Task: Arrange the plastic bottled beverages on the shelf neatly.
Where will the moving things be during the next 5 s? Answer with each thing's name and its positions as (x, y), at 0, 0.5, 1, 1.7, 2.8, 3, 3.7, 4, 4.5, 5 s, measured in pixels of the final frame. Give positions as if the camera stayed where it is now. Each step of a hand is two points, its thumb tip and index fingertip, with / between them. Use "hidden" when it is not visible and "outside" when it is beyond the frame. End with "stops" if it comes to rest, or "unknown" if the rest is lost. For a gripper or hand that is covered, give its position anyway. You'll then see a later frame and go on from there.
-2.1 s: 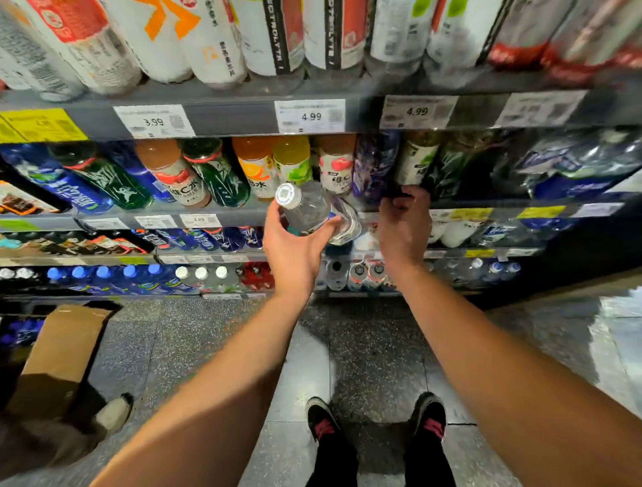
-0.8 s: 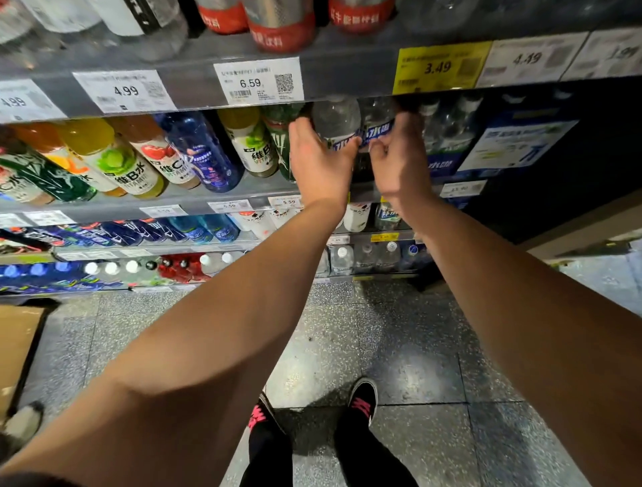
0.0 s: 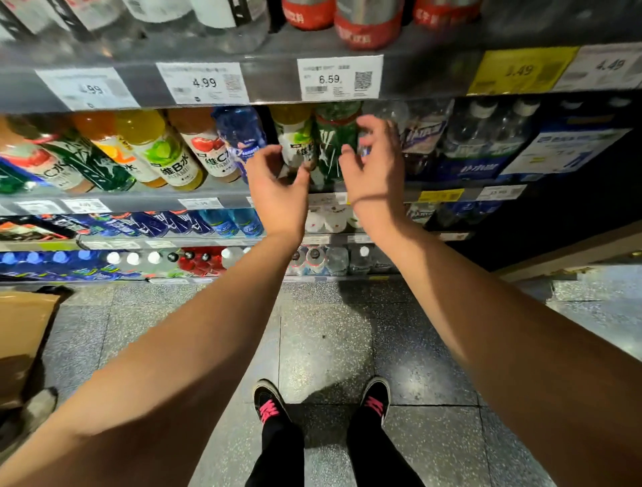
green sports drink bottle with red ring: (335, 139) (333, 137) (336, 144) (269, 181) (106, 218) (111, 223) (97, 216) (62, 187) (48, 153) (39, 146)
peach-colored vitamin drink bottle: (40, 163) (40, 163) (40, 163) (40, 163) (40, 163) (39, 146) (14, 176) outside outside outside
left hand: (304, 167)/(281, 154) (294, 136)/(273, 135) (267, 143)/(253, 138) (175, 176)/(153, 169) outside (7, 150)/outside outside outside outside outside
right hand: (350, 146)/(362, 124) (317, 120)/(350, 103) (306, 158)/(353, 120) (228, 198)/(268, 163) (28, 228)/(74, 191) (45, 228)/(72, 196) (11, 219)/(72, 197) outside/(23, 168) outside/(8, 135) outside

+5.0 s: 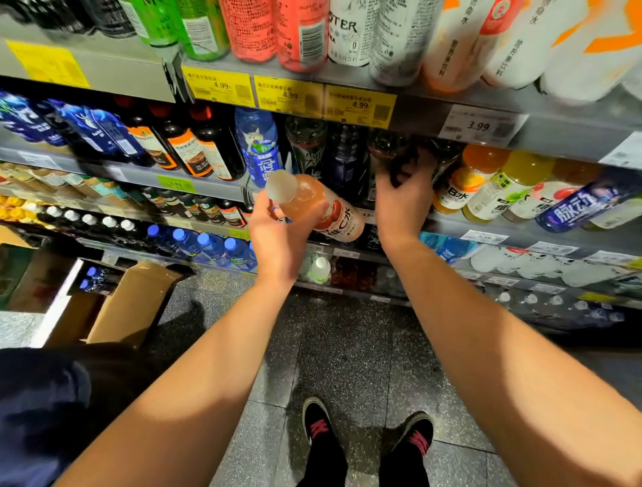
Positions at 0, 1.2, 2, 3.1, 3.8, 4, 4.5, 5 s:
green sports drink bottle with red ring: (389, 159) (379, 169) stops
peach-colored vitamin drink bottle: (317, 208) outside outside outside stops
blue Mizone bottle with blue cap: (587, 204) (587, 204) (598, 187) (574, 218) (455, 237) (420, 220) (400, 227) (462, 234)
left hand: (324, 205)/(298, 193) outside/(621, 212) outside/(607, 193) outside/(593, 216) (415, 233)/(394, 224) (346, 198)/(326, 189) (332, 169)/(311, 166) (422, 198)/(408, 186)
right hand: (378, 167)/(410, 149) outside outside (589, 253)/(609, 208) (437, 258)/(465, 224) (394, 238)/(428, 208) (375, 241)/(406, 224) (436, 242)/(469, 230)

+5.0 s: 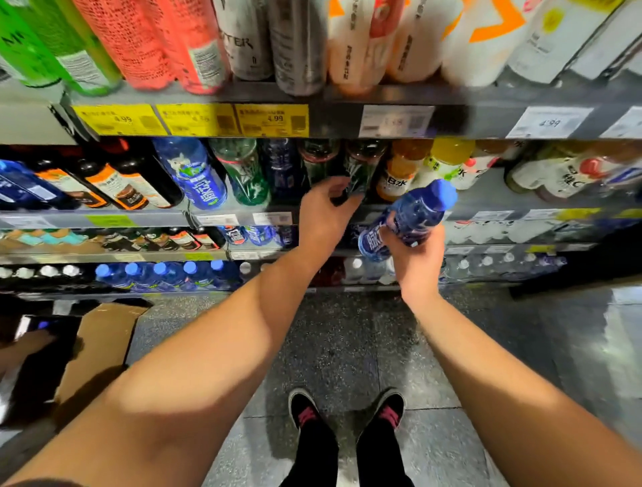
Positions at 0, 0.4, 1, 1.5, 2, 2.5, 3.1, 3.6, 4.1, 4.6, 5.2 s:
blue Mizone bottle with blue cap: (406, 221) (445, 220) (494, 233) (526, 242) (523, 187) (456, 168) (446, 164) stops
yellow vitamin drink bottle: (441, 164) (441, 164) (442, 165) (445, 157) (428, 188) (389, 204) (427, 204) (518, 201) (534, 169) (548, 162) (533, 163)
left hand: (362, 195)/(348, 184) (426, 178)/(399, 160) (455, 179)/(416, 162) (467, 163)/(421, 151) (460, 198)/(417, 177) (420, 218)/(376, 199) (454, 230)/(420, 197) (551, 227)/(498, 200) (554, 179)/(506, 161) (538, 172)/(516, 164) (501, 167)/(468, 166)
right hand: (383, 234)/(411, 217) (417, 231)/(448, 218) (463, 241)/(495, 229) (496, 251)/(529, 235) (489, 198)/(528, 179) (431, 175)/(463, 162) (462, 218)/(458, 197) (533, 233)/(527, 212) (563, 187)/(555, 173) (524, 186)/(532, 164) (503, 173)/(538, 162)

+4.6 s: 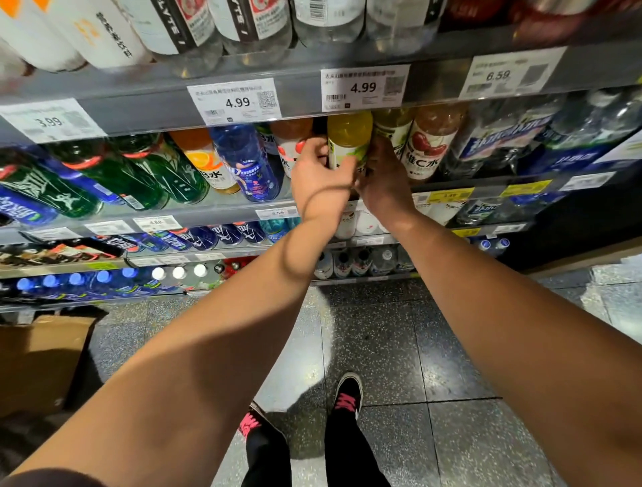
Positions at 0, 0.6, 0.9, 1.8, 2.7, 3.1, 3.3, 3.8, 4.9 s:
yellow vitamin drink bottle: (349, 143) (346, 144) (332, 146) (287, 150) stops
peach-colored vitamin drink bottle: (290, 146) (299, 141) (278, 171) (291, 185) (274, 200) (282, 191) (303, 184) (343, 148) (400, 150)
yellow vitamin drink bottle: (392, 129) (392, 129) (392, 129) (386, 130) (382, 131) (384, 134) (422, 149) (471, 242) (342, 264)
left hand: (348, 155)/(329, 148) (322, 151)/(288, 154) (311, 178)/(266, 168) (319, 200)/(280, 185) (304, 217)/(260, 195) (311, 207)/(271, 188) (334, 199)/(293, 182) (378, 157)/(337, 151) (224, 170)/(200, 159)
right hand: (345, 172)/(360, 144) (324, 158)/(371, 141) (315, 166)/(349, 142) (359, 130)/(421, 109) (353, 136)/(410, 138) (349, 143)/(393, 139) (375, 159)/(421, 150) (426, 245)/(471, 239) (294, 286)/(330, 261)

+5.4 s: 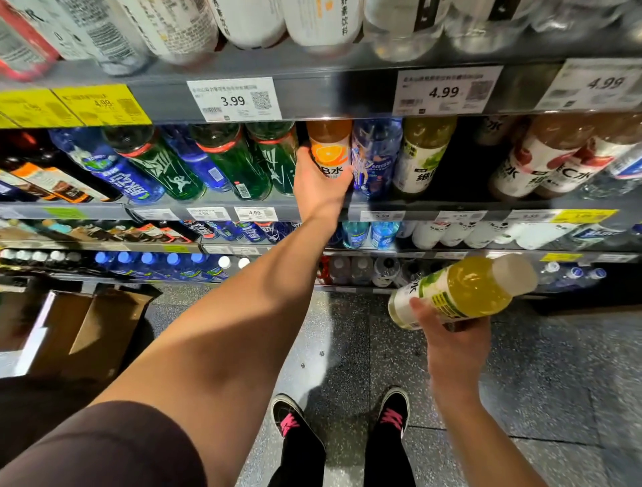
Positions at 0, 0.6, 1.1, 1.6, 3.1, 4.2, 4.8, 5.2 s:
blue Mizone bottle with blue cap: (375, 156) (375, 156) (375, 156) (375, 156) (376, 156) (280, 203) (224, 207) (204, 202)
yellow vitamin drink bottle: (459, 290) (407, 207) (327, 156) (319, 158) (319, 158) (319, 158) (353, 149) (365, 157)
orange vitamin drink bottle: (330, 149) (283, 180) (221, 211) (242, 211) (478, 149) (479, 167) stops
left hand: (350, 166)/(319, 159) (320, 187)/(297, 188) (257, 223)/(245, 239) (273, 229)/(259, 232) (392, 185)/(359, 165) (324, 220)/(292, 210) (264, 230)/(240, 224) (246, 226)/(220, 216)
right hand: (414, 301)/(448, 282) (358, 219)/(397, 206) (298, 172)/(339, 160) (314, 196)/(330, 179) (445, 170)/(493, 156) (357, 188)/(369, 177) (320, 164)/(364, 147) (311, 182)/(349, 169)

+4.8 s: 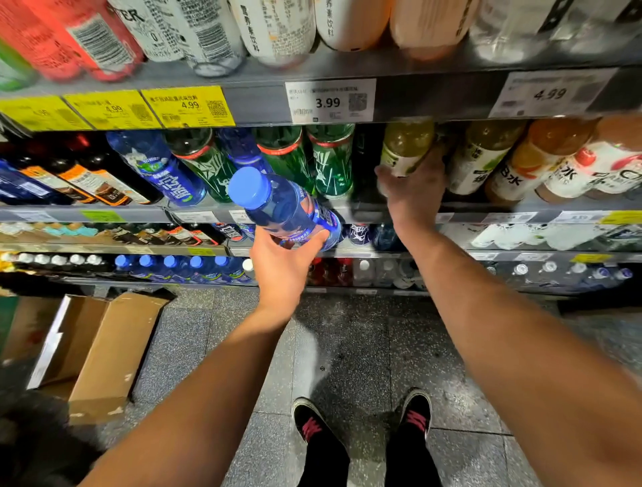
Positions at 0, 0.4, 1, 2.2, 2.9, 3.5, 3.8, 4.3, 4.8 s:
green sports drink bottle with red ring: (287, 156) (287, 156) (287, 156) (324, 153) (346, 156) stops
blue Mizone bottle with blue cap: (287, 210) (267, 205) (220, 217) (179, 221) (127, 218) (121, 225) (150, 201) (193, 167) (203, 163)
yellow vitamin drink bottle: (405, 151) (420, 159) (425, 162) stops
green sports drink bottle with red ring: (332, 161) (332, 161) (351, 155) (379, 157) stops
green sports drink bottle with red ring: (206, 164) (206, 164) (206, 164) (206, 164) (212, 158) (231, 161) (282, 198) (314, 187) (299, 164)
left hand: (322, 232)/(295, 227) (305, 228)/(276, 219) (263, 238)/(234, 230) (224, 240)/(198, 227) (168, 244)/(143, 224) (161, 246)/(141, 231) (192, 219)/(166, 203) (221, 181)/(194, 182) (226, 183)/(191, 172)
right hand: (376, 166)/(418, 149) (370, 184)/(408, 171) (328, 163)/(368, 148) (294, 169)/(336, 157) (186, 178)/(232, 159) (192, 186)/(237, 175) (231, 206)/(262, 201) (266, 192)/(276, 180) (260, 180)/(307, 172)

